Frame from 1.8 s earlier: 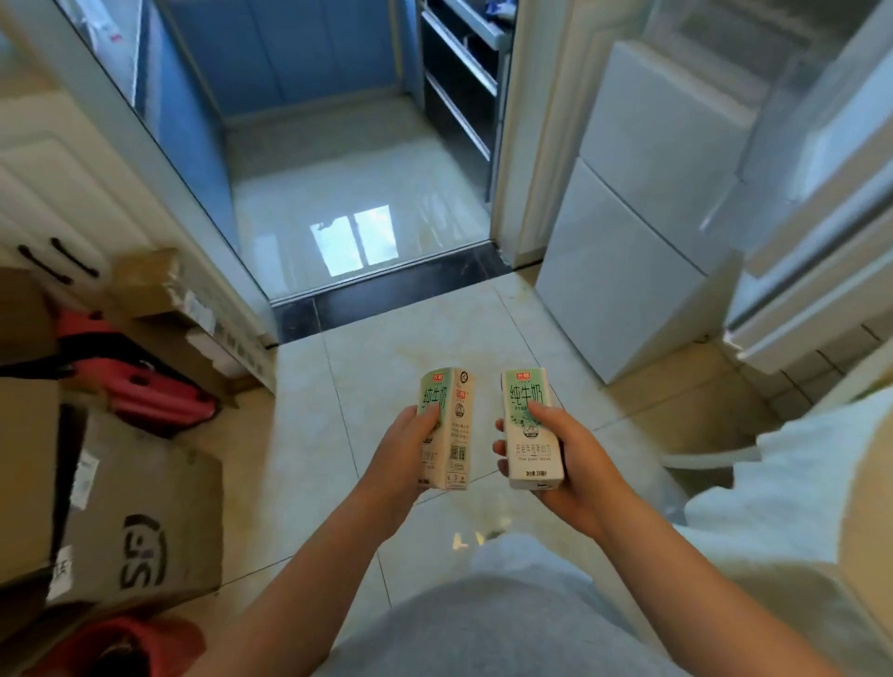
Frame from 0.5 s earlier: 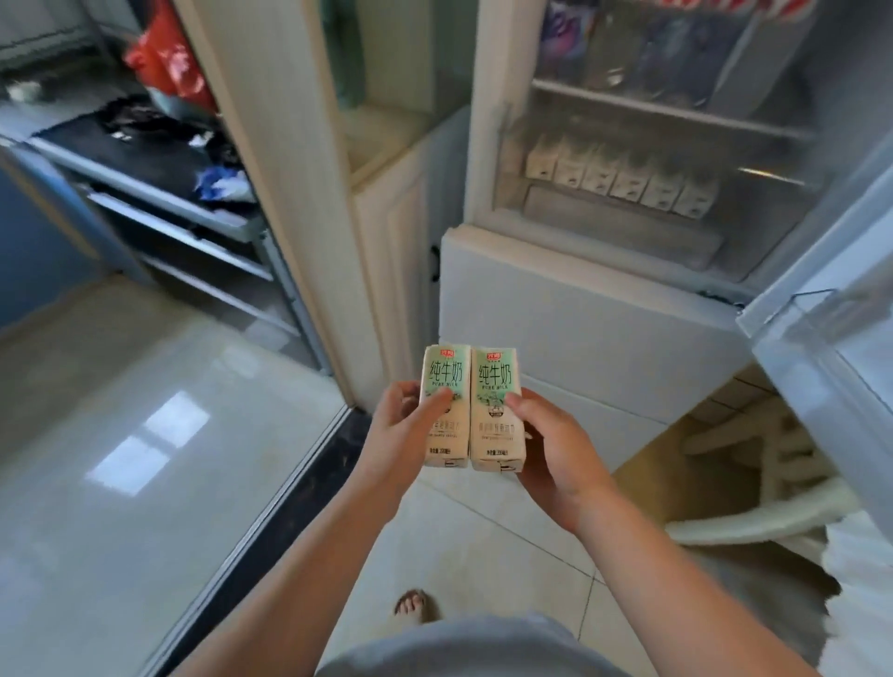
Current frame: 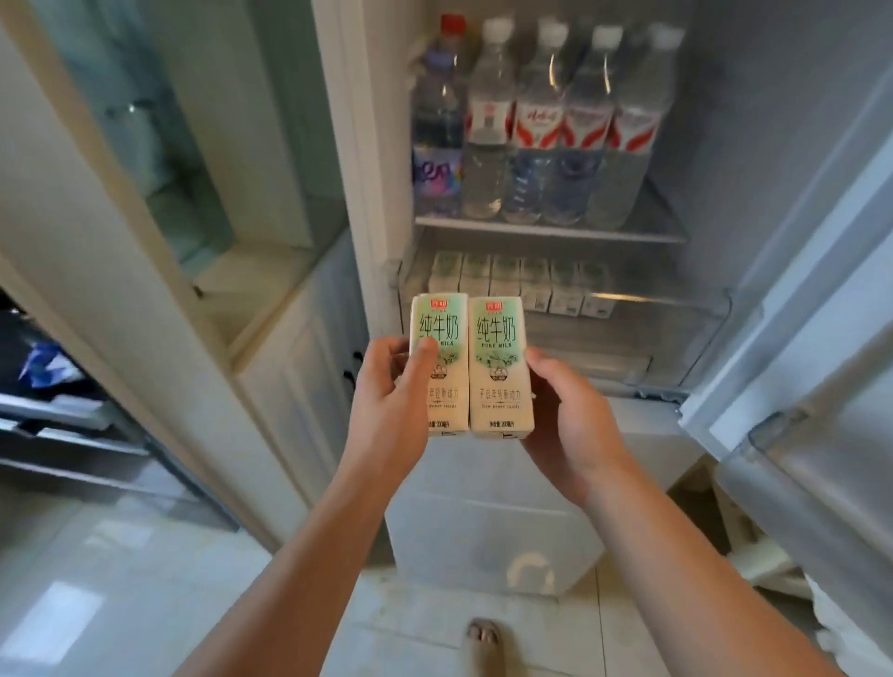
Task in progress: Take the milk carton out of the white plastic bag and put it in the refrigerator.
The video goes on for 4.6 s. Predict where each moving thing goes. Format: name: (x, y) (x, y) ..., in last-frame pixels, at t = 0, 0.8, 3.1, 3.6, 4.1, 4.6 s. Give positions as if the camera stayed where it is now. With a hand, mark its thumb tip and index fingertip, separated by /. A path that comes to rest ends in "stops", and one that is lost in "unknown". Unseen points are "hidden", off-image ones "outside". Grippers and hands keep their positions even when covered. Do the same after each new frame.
green and white milk carton: (440, 363) (477, 237) (435, 320) stops
green and white milk carton: (500, 366) (525, 242) (470, 318) (469, 325) stops
left hand: (425, 337)/(428, 353) (482, 202)/(479, 229) (450, 284)/(447, 284) (493, 227)/(485, 221) (465, 338)/(438, 281) (446, 575)/(380, 501)
right hand: (529, 349)/(487, 343) (532, 215)/(518, 229) (484, 303)/(487, 310) (518, 242)/(529, 198) (506, 342)/(531, 282) (503, 539)/(518, 454)

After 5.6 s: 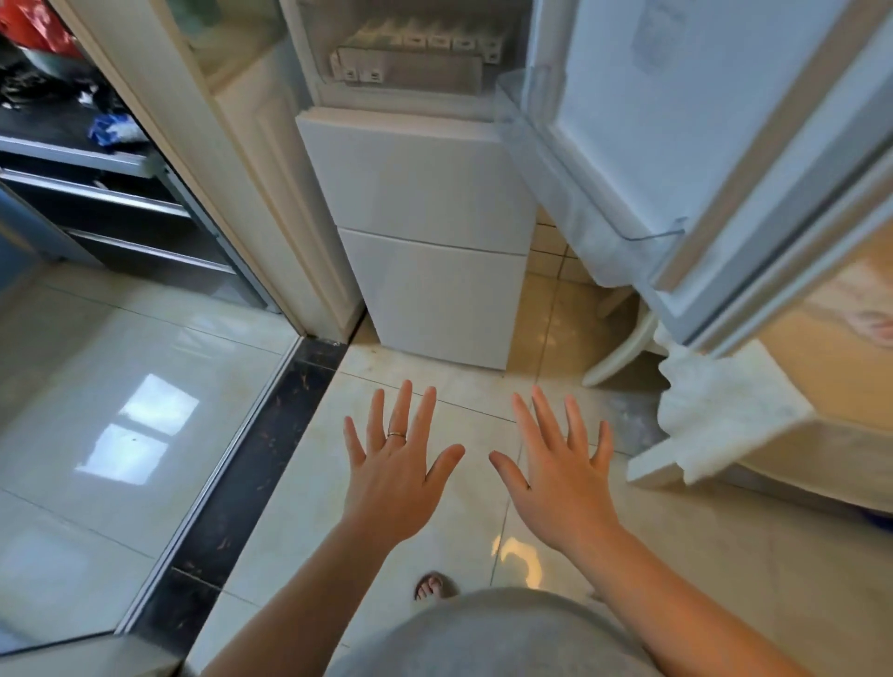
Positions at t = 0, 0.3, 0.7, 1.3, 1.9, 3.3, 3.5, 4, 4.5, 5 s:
white plastic bag: (862, 307) (862, 307) (862, 307) (862, 307) (862, 307) outside outside outside outside outside
left hand: (457, 439)/(427, 382) (657, 500)/(608, 434) outside/(868, 455) outside outside outside outside outside outside outside
right hand: (496, 451)/(518, 387) (704, 502)/(713, 437) outside outside outside outside outside outside outside outside

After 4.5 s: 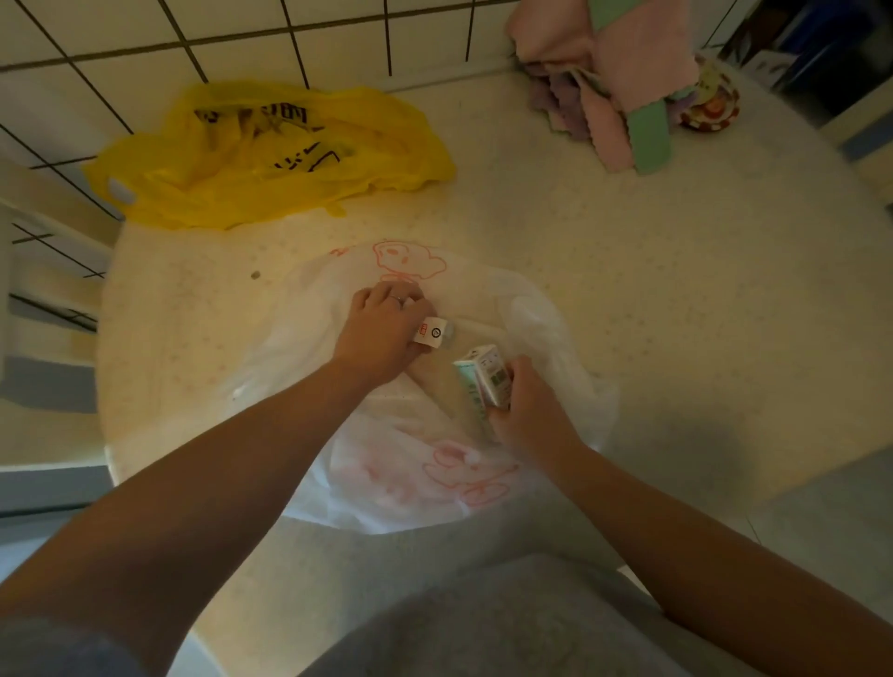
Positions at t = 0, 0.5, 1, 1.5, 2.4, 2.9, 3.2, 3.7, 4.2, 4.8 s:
green and white milk carton: (430, 332) (405, 378) outside outside hidden hidden hidden hidden hidden hidden
green and white milk carton: (484, 380) (518, 390) (555, 561) outside outside outside hidden hidden hidden hidden
left hand: (425, 342)/(425, 313) (391, 364)/(384, 350) (376, 676)/(419, 603) outside unknown
right hand: (489, 400)/(502, 375) (525, 414)/(523, 382) (576, 610)/(519, 554) outside outside unknown

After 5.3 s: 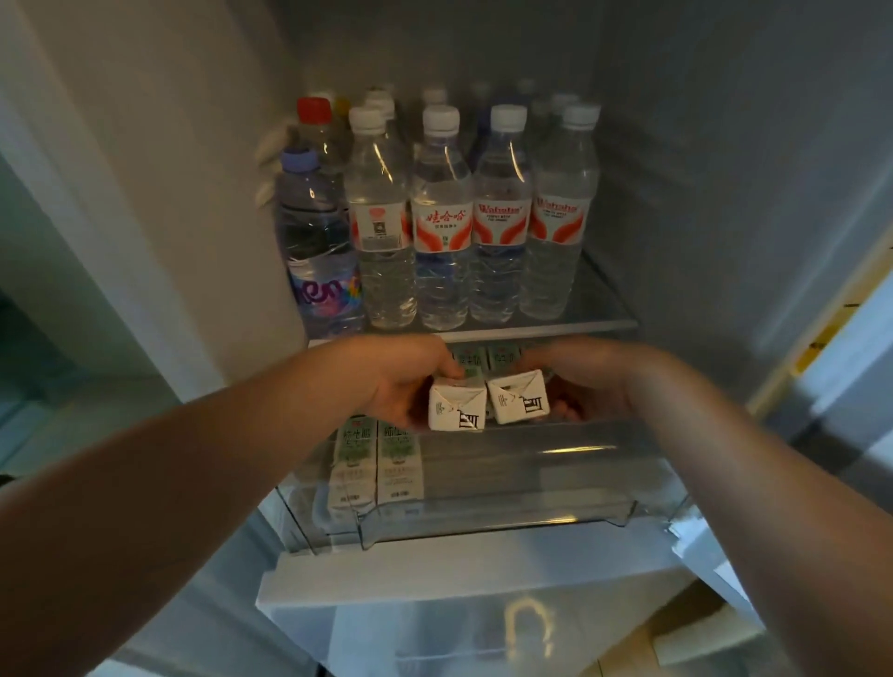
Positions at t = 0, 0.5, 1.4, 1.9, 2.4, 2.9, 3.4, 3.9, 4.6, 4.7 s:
green and white milk carton: (458, 395) (476, 446) (476, 454) (447, 454) (451, 453) (435, 375) stops
green and white milk carton: (516, 389) (530, 452) (525, 450) (494, 449) (495, 445) (470, 372) stops
clear plastic refrigerator drawer: (481, 482) (481, 482) (481, 482) (481, 482) (481, 482) (481, 482) (481, 482) (499, 440) (478, 375) (477, 374)
left hand: (460, 378)/(467, 397) (470, 427)/(473, 431) (424, 450)/(397, 428) (414, 462)/(401, 421) (436, 420)/(407, 413) (429, 416)/(413, 393) (441, 528)/(405, 464) (440, 492)/(410, 437) (436, 427)/(409, 361) (437, 427)/(409, 361)
right hand: (511, 375)/(503, 400) (528, 447)/(530, 449) (528, 459)/(532, 464) (488, 454)/(495, 453) (481, 411)/(498, 425) (530, 417)/(523, 395) (527, 520)/(570, 447) (515, 484)/(561, 418) (494, 419)/(525, 353) (494, 417)/(525, 352)

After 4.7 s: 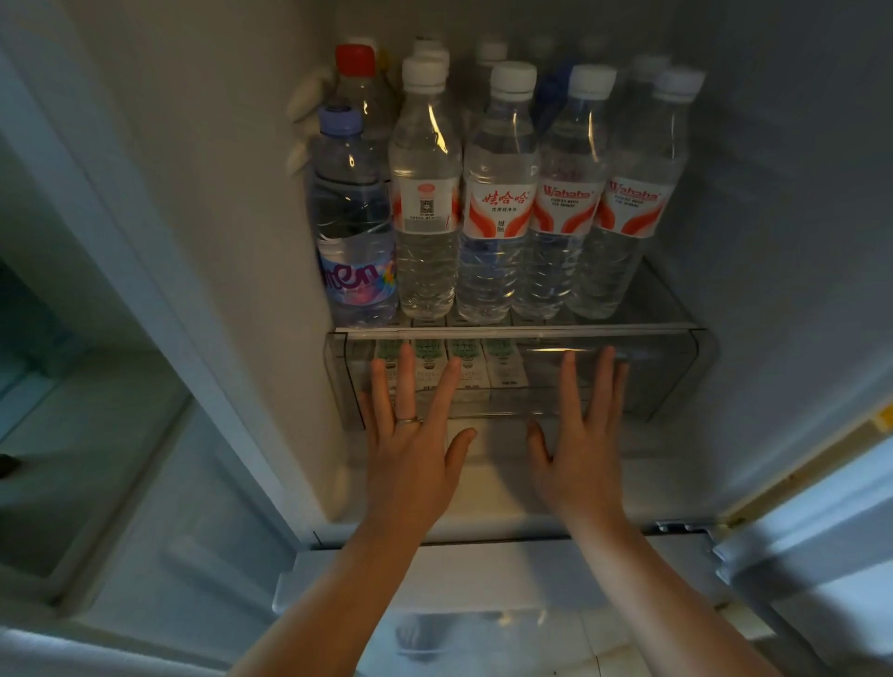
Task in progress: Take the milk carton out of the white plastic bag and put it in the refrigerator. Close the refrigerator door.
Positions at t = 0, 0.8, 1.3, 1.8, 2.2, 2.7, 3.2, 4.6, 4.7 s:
clear plastic refrigerator drawer: (516, 374) (536, 413) (536, 413) (536, 413) (536, 413) (536, 413) (536, 413) hidden hidden
white refrigerator door: (830, 565) (830, 565) (830, 565) (830, 565) (830, 565) (830, 565) (830, 565) (642, 528) (634, 485)
left hand: (471, 430)/(447, 359) (471, 585)/(431, 499) outside outside unknown
right hand: (532, 422)/(574, 355) (531, 576)/(560, 500) outside outside unknown

